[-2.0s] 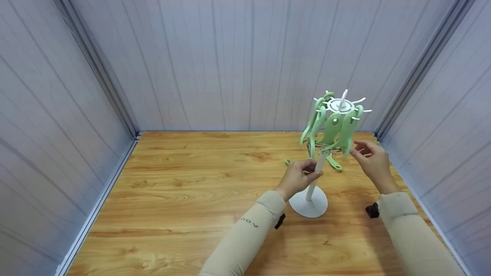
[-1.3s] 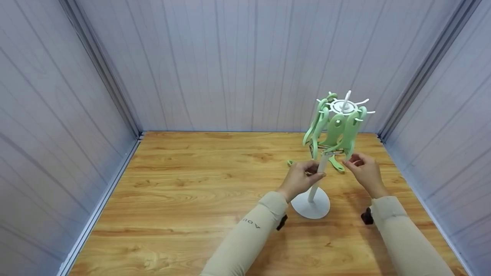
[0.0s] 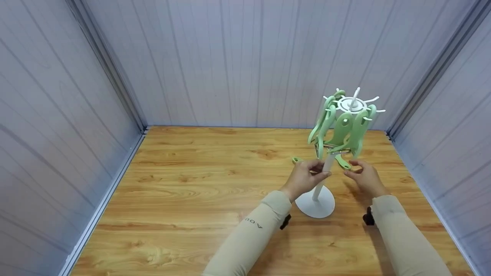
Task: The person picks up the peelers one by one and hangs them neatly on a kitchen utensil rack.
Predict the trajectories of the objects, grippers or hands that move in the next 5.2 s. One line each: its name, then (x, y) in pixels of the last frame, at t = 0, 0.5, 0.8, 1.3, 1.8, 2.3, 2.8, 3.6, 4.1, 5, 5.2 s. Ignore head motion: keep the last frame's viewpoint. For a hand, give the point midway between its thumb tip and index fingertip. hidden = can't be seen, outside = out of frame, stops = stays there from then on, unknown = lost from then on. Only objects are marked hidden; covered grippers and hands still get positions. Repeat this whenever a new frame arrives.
green Y-shaped peeler: (341, 162) (341, 162) (342, 161) (340, 160) (344, 162) (344, 164) (349, 171) (346, 171) (352, 165) (366, 142) (367, 137)
right hand: (343, 165) (341, 163) (344, 162) (341, 165) (346, 163) (347, 161) (345, 162) (344, 169) (350, 159) (360, 137) (363, 133)

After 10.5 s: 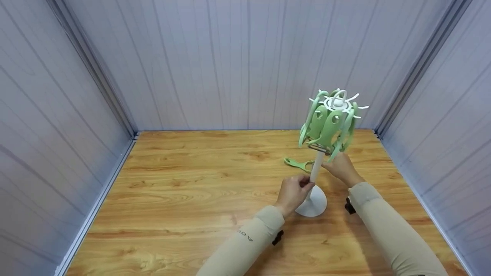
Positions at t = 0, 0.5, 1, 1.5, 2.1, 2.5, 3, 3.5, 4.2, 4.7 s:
green Y-shaped peeler: (299, 165) (299, 165) (298, 164) (301, 164) (318, 173) (322, 178) (323, 176) (333, 162) (345, 156) hidden
left hand: (312, 180) (312, 180) (312, 180) (312, 180) (312, 180) (314, 174) (319, 163) stops
right hand: (317, 153) (306, 158) (303, 163) (309, 165) (320, 173) (325, 180) (325, 177) (331, 163) (343, 153) unknown

